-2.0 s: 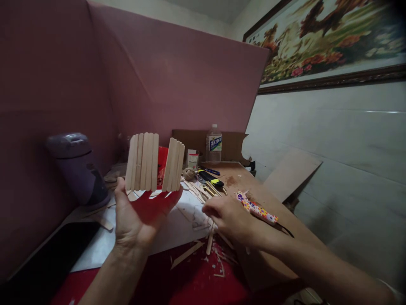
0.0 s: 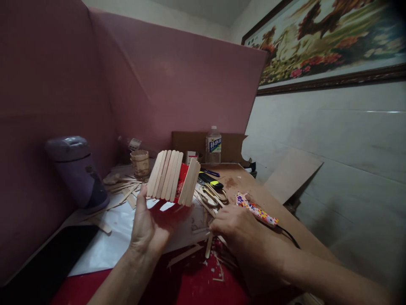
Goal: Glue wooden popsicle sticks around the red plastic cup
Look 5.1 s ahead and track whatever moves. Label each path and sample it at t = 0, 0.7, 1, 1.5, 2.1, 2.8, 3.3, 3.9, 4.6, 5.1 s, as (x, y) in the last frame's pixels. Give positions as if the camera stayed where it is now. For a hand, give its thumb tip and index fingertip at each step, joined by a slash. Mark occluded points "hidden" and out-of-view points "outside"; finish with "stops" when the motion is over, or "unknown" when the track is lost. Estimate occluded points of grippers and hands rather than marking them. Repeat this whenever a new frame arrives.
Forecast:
red plastic cup covered with popsicle sticks: (173, 180) (187, 187) (188, 188) (189, 188) (190, 190) (190, 190) (191, 190) (192, 192) stops
wooden popsicle stick: hidden (218, 189) (224, 179) (214, 187) (205, 187) (204, 188) (203, 190) (203, 192) (202, 195) (202, 195)
left hand: (151, 186)/(169, 184) (165, 189)/(184, 191) (164, 189)/(184, 192) (167, 189)/(186, 193) (168, 190)/(187, 194) (169, 189)/(188, 195) (169, 190)/(189, 195) stops
right hand: (222, 233)/(216, 239) (213, 187)/(214, 162) (219, 178)/(220, 169) (209, 178)/(214, 157) (208, 169)/(215, 162) (209, 171)/(212, 164) (208, 170)/(210, 168) (208, 170)/(209, 170) (206, 173)/(208, 172) (206, 175)/(208, 174)

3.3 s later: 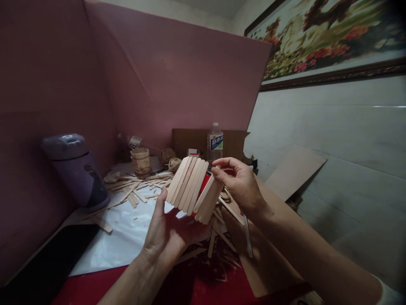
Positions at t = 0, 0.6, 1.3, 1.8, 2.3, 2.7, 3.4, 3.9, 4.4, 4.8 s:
right hand: (211, 168)/(212, 166) (211, 168)/(212, 169) (209, 172)/(211, 171) (209, 173)/(211, 172) (208, 176)/(212, 171) (209, 177)/(214, 172) (207, 188)/(208, 165) (208, 183)/(210, 163) (203, 198)/(194, 196) (205, 198)/(194, 198)

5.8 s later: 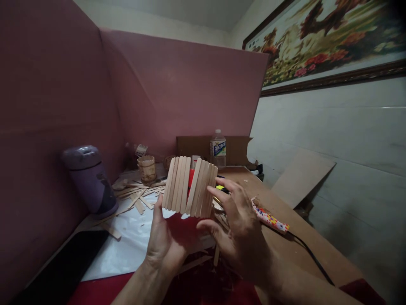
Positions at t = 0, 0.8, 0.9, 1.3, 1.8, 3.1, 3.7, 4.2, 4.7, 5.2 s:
red plastic cup covered with popsicle sticks: (190, 187) (190, 211) (187, 211) (180, 218) (179, 220) (181, 217) stops
wooden popsicle stick: (193, 186) (197, 204) (194, 205) (182, 214) (181, 215) (183, 210) stops
left hand: (172, 194)/(193, 190) (175, 222)/(177, 203) (173, 226)/(174, 205) (174, 212)/(167, 197) (183, 220)/(153, 202) (192, 223)/(154, 202) (192, 221)/(158, 199) stops
right hand: (204, 216)/(208, 187) (206, 226)/(206, 180) (204, 229)/(200, 186) (185, 249)/(191, 194) (190, 238)/(192, 197) (199, 235)/(197, 196) stops

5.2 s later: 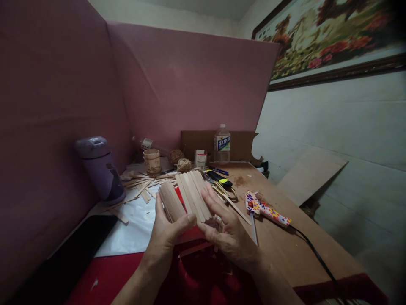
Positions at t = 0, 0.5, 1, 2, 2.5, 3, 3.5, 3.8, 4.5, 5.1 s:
left hand: (195, 210)/(162, 189) (195, 210)/(164, 187) (195, 212)/(164, 187) (192, 204)/(161, 180) unknown
right hand: (200, 224)/(201, 188) (201, 224)/(202, 189) (200, 223)/(200, 189) (204, 230)/(209, 188) (205, 220)/(204, 190) (206, 221)/(199, 193) (191, 199)/(186, 201) (191, 199)/(188, 206) stops

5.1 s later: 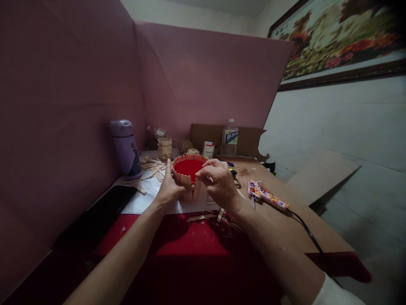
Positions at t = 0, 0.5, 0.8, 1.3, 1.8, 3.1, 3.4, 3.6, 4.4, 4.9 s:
left hand: (198, 188)/(169, 159) (194, 189)/(170, 160) (193, 181)/(182, 160) (192, 185)/(183, 164) unknown
right hand: (199, 175)/(196, 179) (203, 175)/(201, 161) (201, 180)/(200, 170) (200, 184)/(203, 171) (209, 173)/(202, 163) (197, 170)/(199, 173) (196, 174)/(197, 175) (194, 170)/(194, 169) (193, 175)/(194, 177) (193, 176)/(195, 178)

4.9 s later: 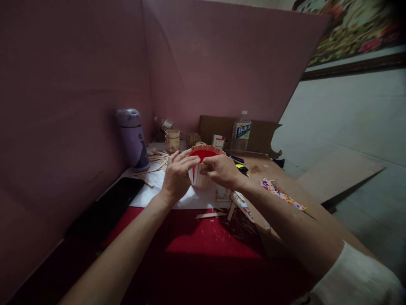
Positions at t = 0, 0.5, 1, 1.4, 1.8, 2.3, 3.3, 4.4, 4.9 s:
red plastic cup covered with popsicle sticks: (204, 168) (204, 167) (200, 157) (208, 163) (211, 170) (212, 176) stops
left hand: (192, 167)/(204, 163) (192, 166)/(200, 154) (179, 152)/(193, 157) (189, 159)/(189, 153) (203, 169)/(186, 151) (203, 168)/(189, 150) (204, 173)/(193, 153) (205, 172)/(193, 155) unknown
right hand: (202, 171)/(205, 174) (203, 169)/(209, 173) (211, 151)/(210, 153) (227, 148)/(219, 161) (232, 160)/(219, 165) (233, 173)/(219, 170) (234, 175)/(216, 173) (233, 175)/(215, 177) (239, 166)/(221, 173)

